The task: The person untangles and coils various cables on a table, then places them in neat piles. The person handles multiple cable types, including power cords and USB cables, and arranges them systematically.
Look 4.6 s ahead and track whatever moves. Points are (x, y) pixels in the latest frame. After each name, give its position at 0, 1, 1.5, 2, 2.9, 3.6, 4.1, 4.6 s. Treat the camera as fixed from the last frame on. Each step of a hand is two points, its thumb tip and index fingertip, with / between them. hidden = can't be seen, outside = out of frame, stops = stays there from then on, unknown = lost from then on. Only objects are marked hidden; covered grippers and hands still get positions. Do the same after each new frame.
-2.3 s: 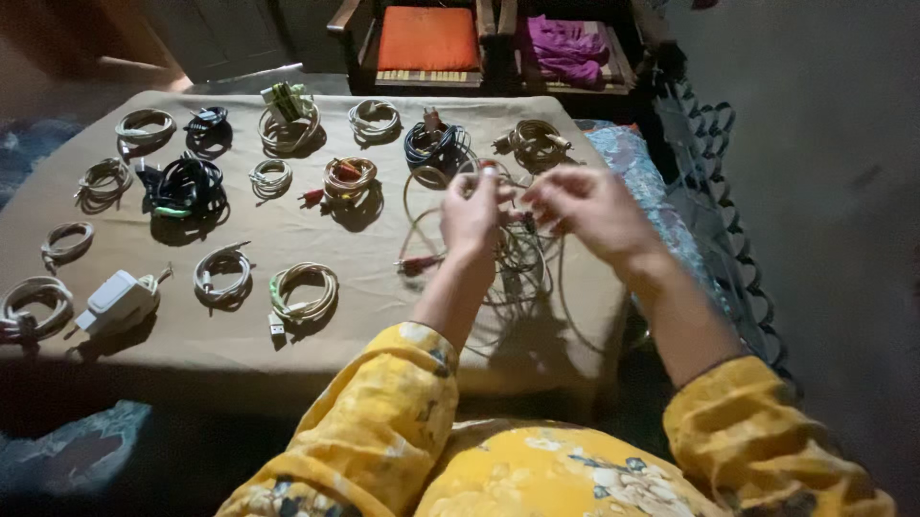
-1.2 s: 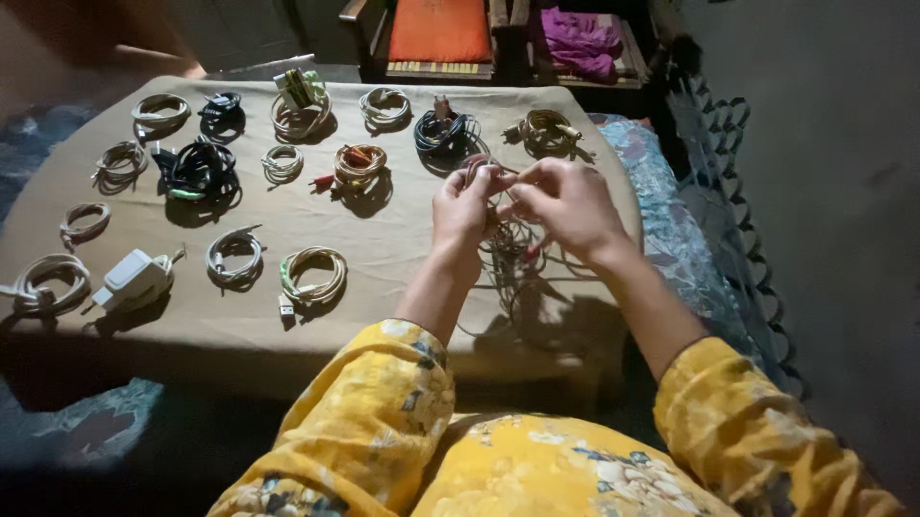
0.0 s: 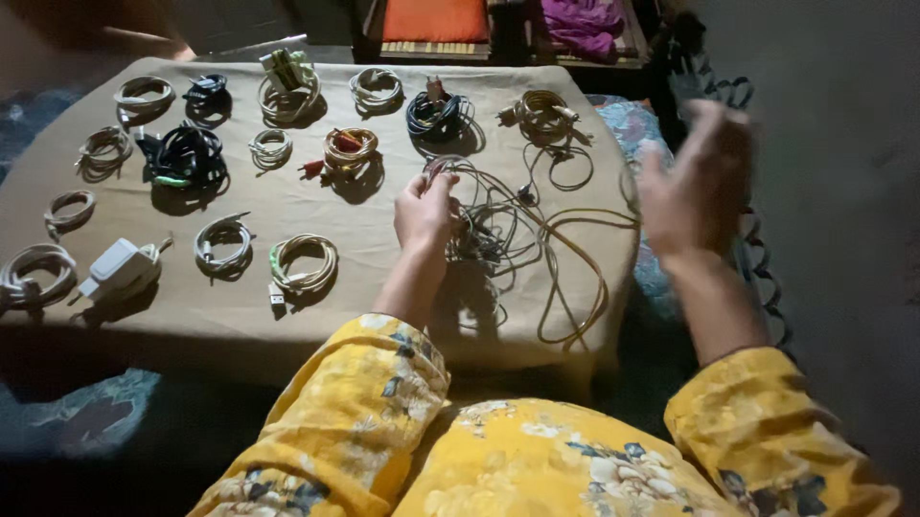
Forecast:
gold cable with red plugs: (553, 237) (577, 177) (605, 222) (549, 275) (503, 235) (525, 238) (515, 236) (522, 240)
tangled gray earphones: (486, 227) (502, 213) (509, 237) (504, 232) (494, 222) (509, 219) (500, 214) (503, 222)
left hand: (448, 175)/(455, 179) (428, 131)/(442, 133) (480, 163)/(477, 161) (456, 227)/(446, 225) (464, 213)/(473, 182) (482, 186)/(478, 182) (491, 186)/(488, 168) (491, 178)/(467, 167)
right hand: (655, 141)/(695, 112) (633, 109)/(620, 114) (638, 152)/(631, 176) (579, 273)/(587, 279) (518, 224)/(507, 215) (541, 199)/(531, 187) (519, 203)/(507, 193) (531, 180)/(528, 202)

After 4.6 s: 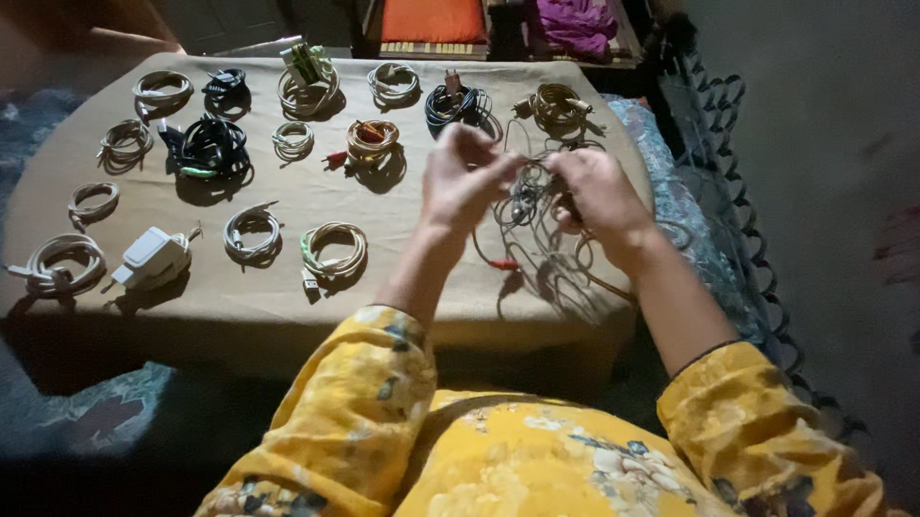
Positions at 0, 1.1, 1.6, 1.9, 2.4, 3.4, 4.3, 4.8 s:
gold cable with red plugs: (546, 215) (478, 145) (536, 191) (526, 177) (446, 158) (426, 158) (440, 173) (487, 202)
tangled gray earphones: (529, 198) (560, 172) (568, 161) (565, 169) (555, 181) (562, 186) (569, 186) (561, 178)
left hand: (517, 155)/(492, 146) (338, 92)/(350, 93) (569, 187)/(541, 202) (542, 120)/(550, 157) (387, 89)/(398, 117) (384, 58)/(408, 99) (400, 83)/(422, 86) (542, 185)/(523, 173)
right hand: (555, 157)/(551, 179) (599, 123)/(597, 139) (587, 121)/(587, 147) (594, 116)/(582, 142) (603, 135)/(598, 153) (603, 147)/(604, 162) (606, 145)/(608, 163) (574, 126)/(575, 149)

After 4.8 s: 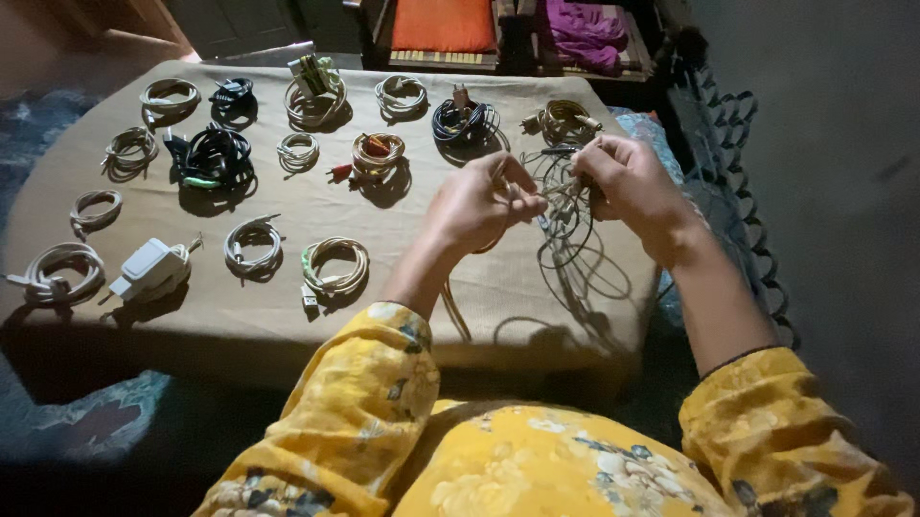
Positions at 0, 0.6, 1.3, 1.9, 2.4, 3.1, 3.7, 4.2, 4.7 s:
gold cable with red plugs: (489, 223) (404, 168) (488, 233) (474, 229) (466, 211) (417, 274) (413, 430) outside (413, 457)
left hand: (545, 207)/(527, 194) (350, 152)/(352, 155) (528, 158)/(532, 168) (535, 177)/(514, 183) (463, 118)/(480, 137) (370, 205)/(414, 205) (419, 444)/(367, 414) outside (252, 494)/(292, 493)
right hand: (579, 149)/(580, 172) (616, 145)/(617, 163) (591, 149)/(590, 171) (603, 147)/(598, 172) (600, 166)/(595, 182) (480, 215)/(458, 237) (460, 372)/(435, 369) outside (549, 460)/(546, 432)

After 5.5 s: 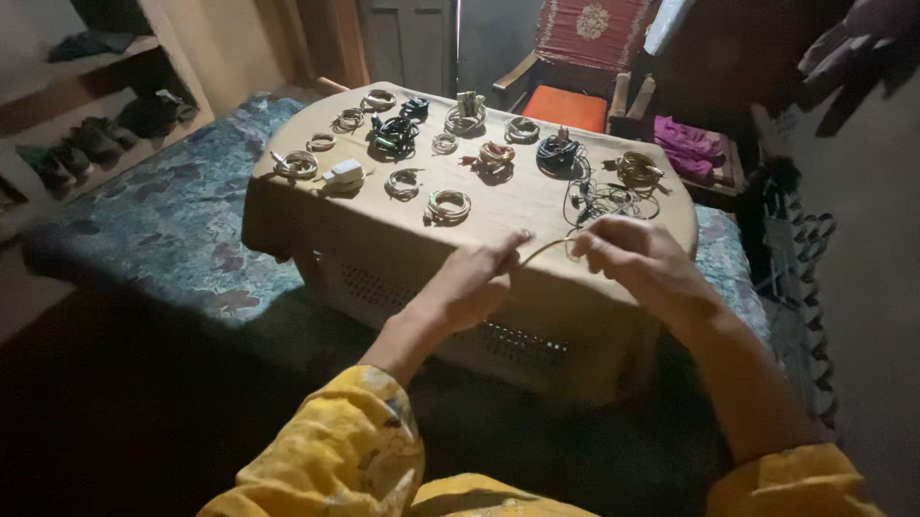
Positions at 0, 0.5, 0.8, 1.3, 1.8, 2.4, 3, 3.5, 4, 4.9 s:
gold cable with red plugs: (539, 250) (531, 245) (486, 220) (520, 265) (519, 274) (525, 290) (509, 252) (562, 320) (512, 243) (560, 297)
left hand: (509, 263)/(525, 230) (483, 229)/(527, 215) (410, 205)/(433, 180) (497, 210)/(496, 188) (481, 232)/(487, 224) (517, 261)/(534, 264) (475, 205)/(509, 190) (568, 304)/(589, 319) (470, 220)/(506, 199) (526, 263)/(576, 269)
right hand: (585, 243)/(574, 254) (610, 260)/(607, 259) (606, 285)/(602, 282) (571, 297)/(563, 328) (563, 303)/(549, 329) (570, 248)/(553, 257) (545, 308)/(528, 309) (595, 304)/(585, 304) (571, 315)/(553, 317) (599, 283)/(582, 289)

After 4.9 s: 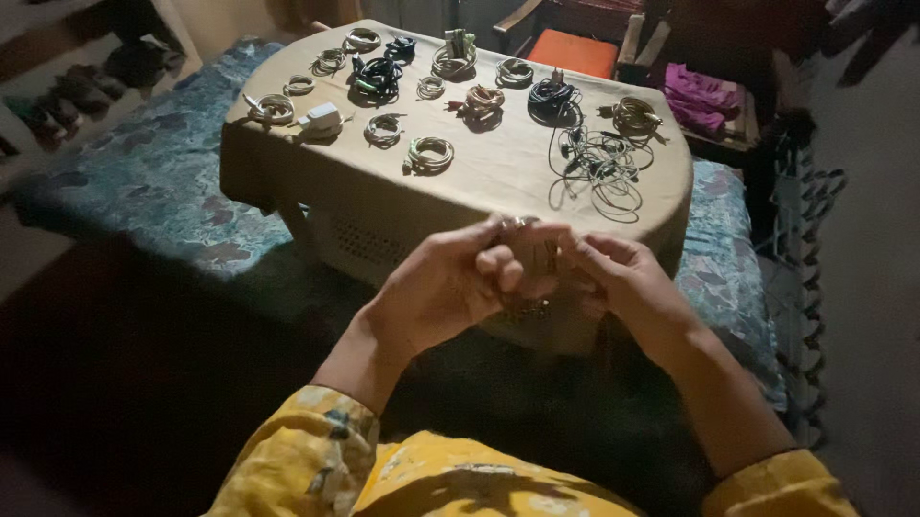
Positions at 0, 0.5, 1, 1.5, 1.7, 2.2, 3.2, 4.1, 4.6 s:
gold cable with red plugs: (532, 251) (506, 268) (489, 214) (542, 323) (550, 310) (559, 256) (549, 270) (469, 232) (493, 242)
left hand: (494, 213)/(546, 220) (504, 252)/(510, 243) (462, 180)/(514, 170) (540, 284)/(565, 326) (560, 278)/(582, 319) (526, 211)/(543, 228) (515, 249)/(528, 274) (433, 220)/(452, 227) (458, 225)/(482, 237)
right hand: (576, 238)/(560, 244) (534, 300)/(523, 301) (545, 272)/(526, 288) (566, 276)/(557, 291) (567, 271)/(563, 288) (562, 279)/(544, 267) (550, 278)/(533, 274) (568, 292)/(541, 286) (530, 280)/(520, 284)

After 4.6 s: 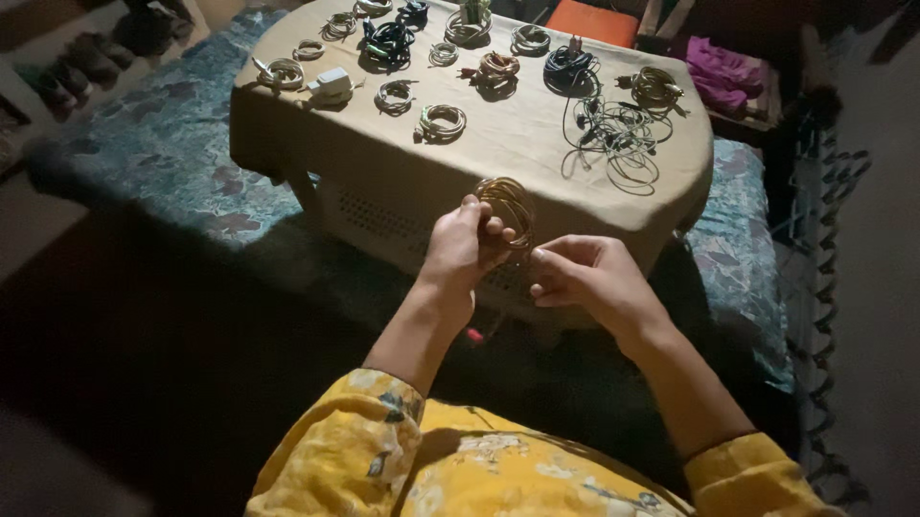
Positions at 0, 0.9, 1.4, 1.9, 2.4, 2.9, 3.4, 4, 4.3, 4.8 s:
gold cable with red plugs: (503, 215) (525, 226) (524, 235) (531, 239) (525, 240) (522, 240) (520, 249) (529, 244) (517, 247) (515, 246)
left hand: (468, 197)/(492, 210) (507, 221)/(536, 234) (515, 232)/(537, 242) (522, 246)/(542, 254) (503, 230)/(521, 252) (499, 235)/(516, 252) (504, 237)/(519, 251) (524, 239)/(522, 262) (494, 232)/(522, 251) (497, 230)/(525, 247)
right hand: (540, 255)/(530, 259) (572, 231)/(540, 249) (565, 240)/(539, 252) (561, 251)/(544, 249) (555, 256)/(548, 251) (554, 253)/(547, 251) (547, 264)/(570, 246) (533, 261)/(537, 251) (533, 267)/(533, 251) (523, 272)/(514, 245)

